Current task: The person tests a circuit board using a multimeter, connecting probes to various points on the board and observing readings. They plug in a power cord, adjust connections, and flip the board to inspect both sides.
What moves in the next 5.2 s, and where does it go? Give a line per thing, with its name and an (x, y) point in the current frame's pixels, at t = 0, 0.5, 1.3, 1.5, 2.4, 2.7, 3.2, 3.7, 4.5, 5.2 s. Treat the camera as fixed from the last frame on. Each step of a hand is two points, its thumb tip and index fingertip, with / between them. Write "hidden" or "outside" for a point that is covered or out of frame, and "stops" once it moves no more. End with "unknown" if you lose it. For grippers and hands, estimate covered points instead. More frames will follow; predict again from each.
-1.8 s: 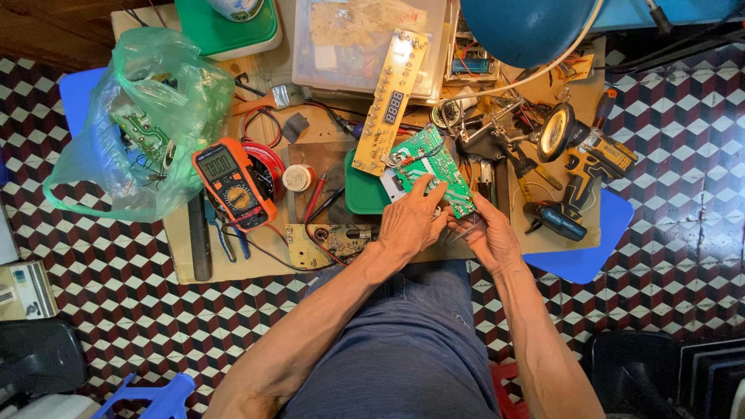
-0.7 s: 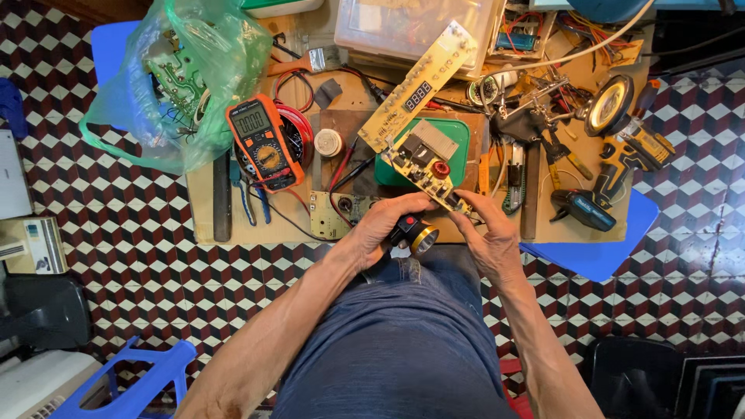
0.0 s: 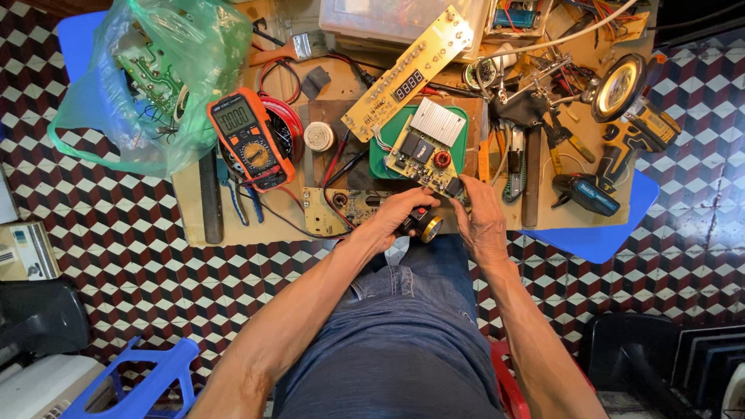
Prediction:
black headlamp with gold rim: (423, 223) (425, 220) (428, 212) (424, 211) (399, 198) (393, 190) (393, 180) (408, 196) (396, 189) (390, 195)
left hand: (432, 199)/(438, 197) (435, 196)/(440, 190) (444, 192)/(442, 183) (441, 192)/(437, 180) (405, 200)/(404, 193) (411, 197)/(392, 190) (426, 190)/(394, 181) (417, 204)/(404, 193) (426, 202)/(395, 189) (376, 190)/(366, 179)
right hand: (454, 202)/(464, 177) (458, 197)/(465, 168) (467, 190)/(475, 161) (467, 188)/(473, 159) (542, 203)/(543, 177) (536, 205)/(535, 180) (545, 206)/(542, 188) (537, 212)/(535, 194) (501, 180)/(502, 172) outside

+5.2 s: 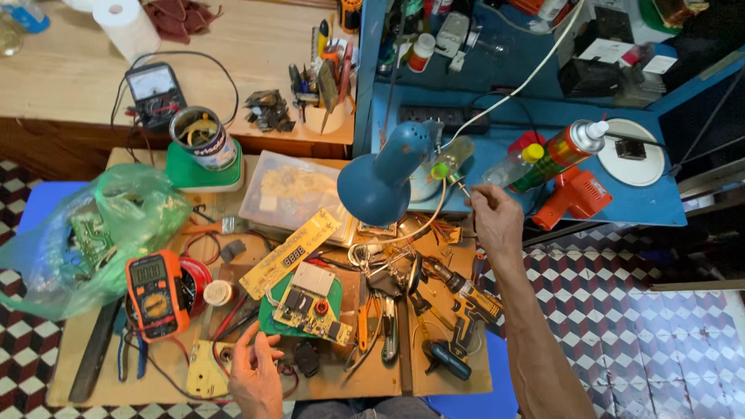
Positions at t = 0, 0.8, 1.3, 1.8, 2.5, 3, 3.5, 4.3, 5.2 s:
clear bottle with green cap: (452, 158) (493, 117) (495, 120) (498, 130) stops
left hand: (263, 336)/(258, 327) (301, 258)/(286, 245) (290, 256)/(274, 247) (291, 247)/(274, 236) (301, 237)/(285, 222) (295, 221)/(278, 204) (297, 224)/(280, 210) (309, 204)/(293, 188) (186, 337)/(177, 326)
right hand: (475, 192)/(470, 188) (479, 120)/(505, 120) (475, 129)/(484, 133) (437, 118)/(447, 120) (448, 105)/(456, 95) (444, 110)/(447, 106) (440, 109)/(442, 103) (434, 108)/(432, 106) (471, 150)/(479, 145)

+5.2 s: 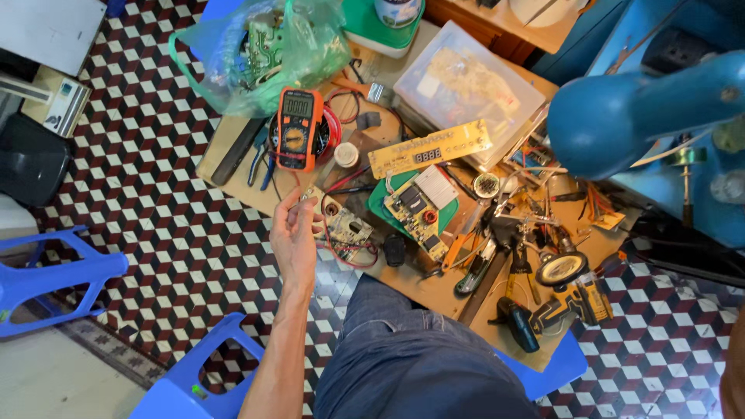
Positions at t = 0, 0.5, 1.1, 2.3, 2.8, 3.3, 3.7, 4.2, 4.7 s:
red multimeter probe: (347, 179) (347, 179) (347, 179) (347, 179) (339, 189) (311, 207) (331, 252) (342, 267) (353, 235)
black multimeter probe: (357, 189) (357, 189) (357, 189) (357, 189) (355, 201) (364, 227) (372, 251) (385, 290) (438, 325)
left hand: (307, 206)/(302, 191) (302, 230)/(317, 237) (330, 209)/(328, 210) (278, 211)/(279, 211) (314, 203)/(309, 192) (279, 221)/(278, 218) (277, 265)/(282, 260) (307, 295)/(321, 287) (341, 236)/(348, 229)
right hand: (692, 158)/(707, 156) outside/(716, 414) (400, 320)/(390, 323) (327, 266)/(337, 260) (308, 277)/(318, 273) (293, 254)/(297, 255) (291, 255)/(292, 255) (328, 296)/(338, 290) (392, 336)/(410, 323)

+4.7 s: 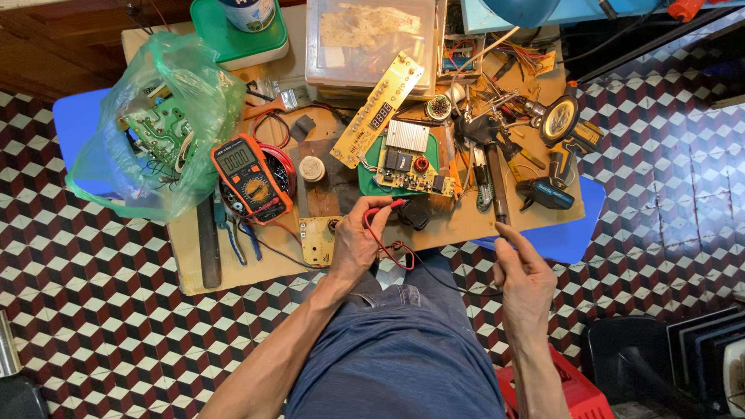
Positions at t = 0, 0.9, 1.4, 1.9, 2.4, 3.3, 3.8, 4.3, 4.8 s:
red multimeter probe: (385, 208) (395, 208) (432, 215) (434, 234) (439, 249) (470, 236) (503, 198) (466, 182) (456, 176)
black multimeter probe: (501, 223) (482, 196) (443, 200) (416, 203) (420, 212) (385, 243) (312, 235) (384, 214) (385, 208)
left hand: (387, 209)/(386, 200) (406, 214)/(398, 198) (455, 218)/(442, 200) (435, 227)/(439, 208) (452, 244)/(430, 222) (401, 249)/(398, 234) (353, 260)/(342, 243) (380, 219)/(381, 210) (401, 199)/(401, 194)
right hand: (498, 245)/(499, 226) (494, 204)/(494, 183) (476, 206)/(466, 183) (475, 232)/(448, 203) (477, 247)/(450, 226) (482, 247)/(472, 236) (526, 227)/(505, 212) (488, 199)/(481, 184) (470, 181)/(462, 171)

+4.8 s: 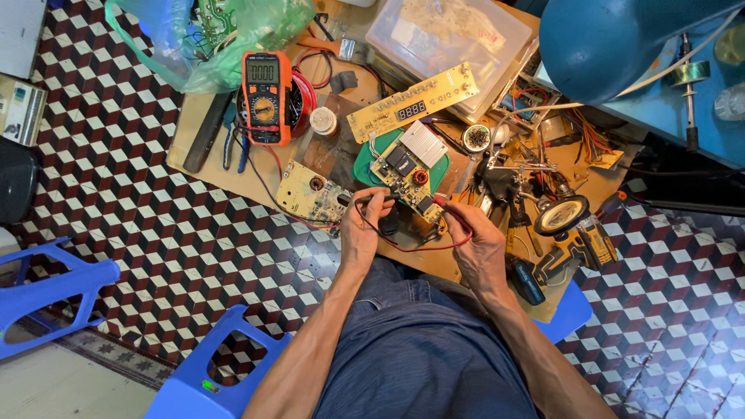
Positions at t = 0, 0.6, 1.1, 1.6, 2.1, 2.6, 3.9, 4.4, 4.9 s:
black multimeter probe: (378, 200) (387, 205) (387, 205) (387, 205) (387, 207) (389, 213) stops
left hand: (377, 194)/(384, 191) (398, 205)/(395, 199) (398, 204)/(397, 199) (398, 205)/(397, 200) (398, 205)/(397, 200) (400, 211)/(399, 205) stops

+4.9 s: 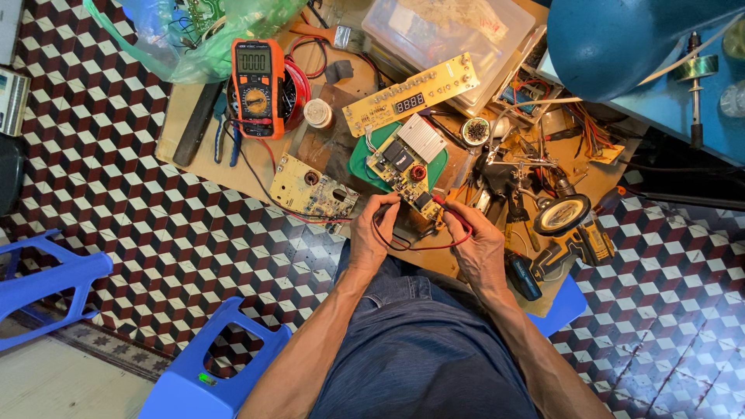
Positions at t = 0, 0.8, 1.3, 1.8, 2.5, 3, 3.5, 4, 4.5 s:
red multimeter probe: (447, 206) (447, 206) (446, 206) (444, 200) (441, 192) (439, 191) (437, 189) stops
right hand: (447, 219)/(448, 206) (447, 218)/(447, 206) (447, 218)/(447, 206) (444, 206)/(443, 196) (440, 190)/(437, 189) (437, 187)/(435, 189) (436, 184)/(434, 186) (427, 187)/(426, 188) (428, 189)/(426, 191)

